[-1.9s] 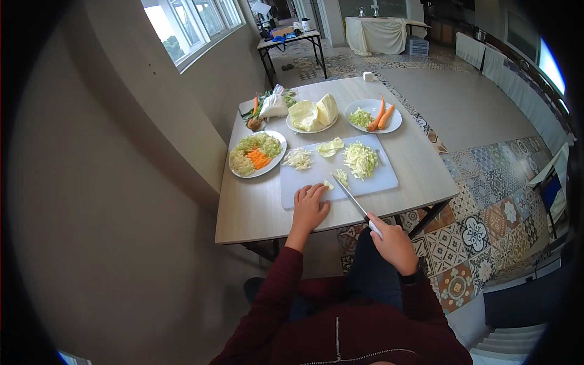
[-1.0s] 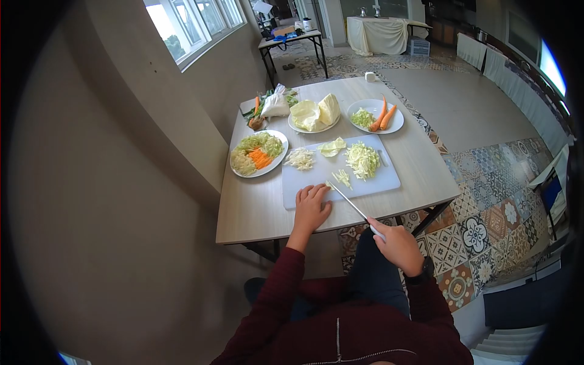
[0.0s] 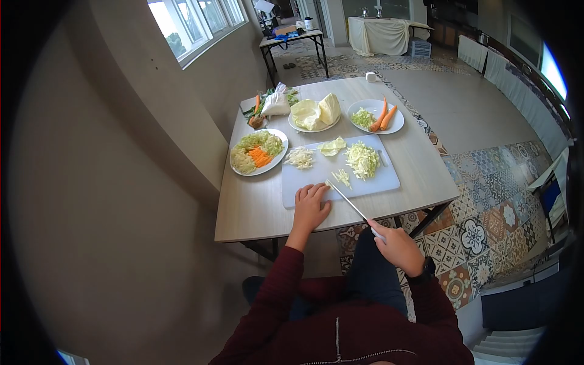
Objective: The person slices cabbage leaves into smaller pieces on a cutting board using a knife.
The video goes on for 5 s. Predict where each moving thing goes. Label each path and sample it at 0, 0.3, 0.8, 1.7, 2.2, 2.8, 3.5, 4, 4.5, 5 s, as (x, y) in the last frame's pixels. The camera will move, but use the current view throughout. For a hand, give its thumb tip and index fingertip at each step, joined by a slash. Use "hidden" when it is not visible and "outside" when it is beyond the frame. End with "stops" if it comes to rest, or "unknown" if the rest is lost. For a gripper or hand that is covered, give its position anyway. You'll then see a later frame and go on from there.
white-handled kitchen knife: (358, 211) (361, 214) (358, 205) (357, 214) (349, 202) (355, 215) (359, 207) (353, 211) (346, 202) (354, 210)
right hand: (377, 238)/(369, 219) (380, 241)/(372, 222) (377, 234)/(371, 215) (375, 240)/(369, 221) (368, 227)/(360, 211) (372, 242)/(365, 222) (372, 233)/(368, 214) (370, 238)/(364, 218) (363, 230)/(358, 212) (373, 237)/(365, 217)

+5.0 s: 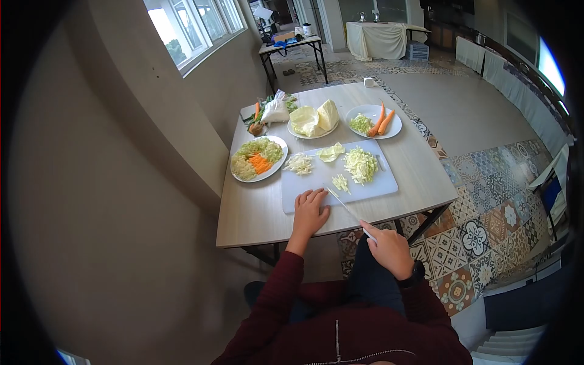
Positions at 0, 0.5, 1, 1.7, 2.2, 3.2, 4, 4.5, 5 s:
white-handled kitchen knife: (352, 214) (346, 211) (343, 206) (364, 202) (361, 199) (393, 160) (380, 159) stops
left hand: (326, 208)/(324, 192) (326, 207)/(323, 192) (327, 208)/(323, 192) (322, 201)/(321, 189) (310, 212)/(308, 202) (310, 212)/(308, 202) (325, 153)/(323, 145) (323, 156)/(320, 155) (323, 148)/(319, 149)
right hand: (371, 241)/(363, 221) (363, 239)/(357, 219) (364, 231)/(354, 215) (384, 233)/(375, 214) (381, 227)/(373, 210) (406, 177)/(408, 171) stops

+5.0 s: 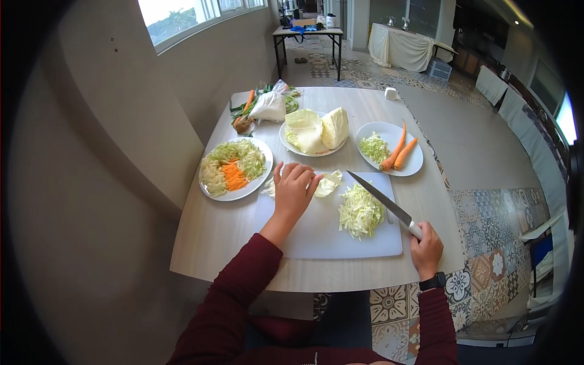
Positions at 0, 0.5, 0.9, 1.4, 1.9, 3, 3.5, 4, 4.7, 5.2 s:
white-handled kitchen knife: (390, 204) (390, 205) (391, 206) (391, 207) (391, 207) (367, 236) (347, 250) (349, 257) (336, 248) (341, 262)
long pale cabbage leaf piece: (318, 183) (321, 216) (318, 227) (315, 227) (308, 235) (320, 228) (321, 227) (319, 229) stops
left hand: (319, 178)/(314, 178) (318, 221)/(308, 222) (309, 236)/(299, 234) (302, 238)/(300, 236) (306, 227)/(305, 223) (309, 240)/(315, 231) (309, 240)/(317, 232) (310, 240)/(317, 232) (311, 239)/(316, 232) (311, 244)/(315, 232)
right hand: (415, 234)/(419, 227) (414, 233)/(418, 228) (413, 233)/(418, 228) (414, 234)/(417, 229) (415, 234)/(417, 229) (386, 279)/(390, 263) (370, 292)/(373, 273) (371, 301)/(375, 280) (357, 291)/(361, 286) (354, 302)/(364, 296)

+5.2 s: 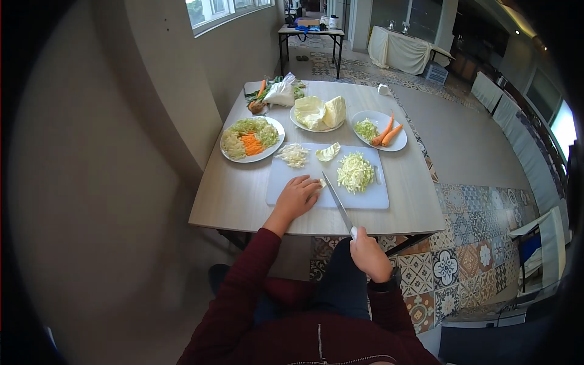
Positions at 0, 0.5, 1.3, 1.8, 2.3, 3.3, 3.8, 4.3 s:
right hand: (352, 241)/(360, 238) (355, 239)/(358, 228) (358, 249)/(359, 229) (345, 234)/(346, 215) (353, 243)/(353, 224) (352, 251)/(353, 230) (343, 233)/(343, 213) (348, 252)/(350, 229)

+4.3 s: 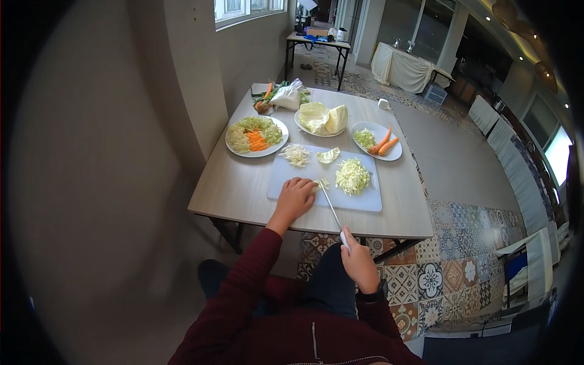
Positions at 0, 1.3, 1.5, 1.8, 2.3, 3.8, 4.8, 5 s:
right hand: (343, 248)/(346, 227) (339, 242)/(343, 223) (341, 245)/(344, 228) (341, 244)/(343, 227) (332, 235)/(337, 218) (347, 238)/(349, 221) (342, 239)/(346, 221) (341, 238)/(345, 218)

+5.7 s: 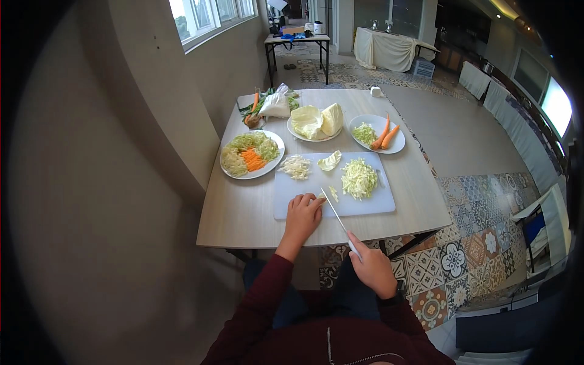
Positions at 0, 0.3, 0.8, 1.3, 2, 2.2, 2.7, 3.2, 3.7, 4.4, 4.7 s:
white-handled kitchen knife: (341, 224) (344, 226) (344, 225) (351, 223) (346, 223) (339, 221) (332, 210) (346, 220) (357, 221) (349, 226) (350, 231)
left hand: (318, 208)/(323, 200) (318, 210)/(324, 200) (318, 210)/(324, 199) (318, 211)/(324, 200) (321, 214)/(324, 198) (327, 219)/(323, 198) stops
right hand: (352, 254)/(351, 231) (354, 259)/(355, 236) (356, 260)/(356, 236) (364, 256)/(361, 234) (360, 257)/(358, 233) (353, 258)/(354, 235) (345, 250)/(345, 225) (365, 256)/(360, 233) (374, 253)/(370, 231) (366, 259)/(363, 236) (367, 263)/(364, 240)

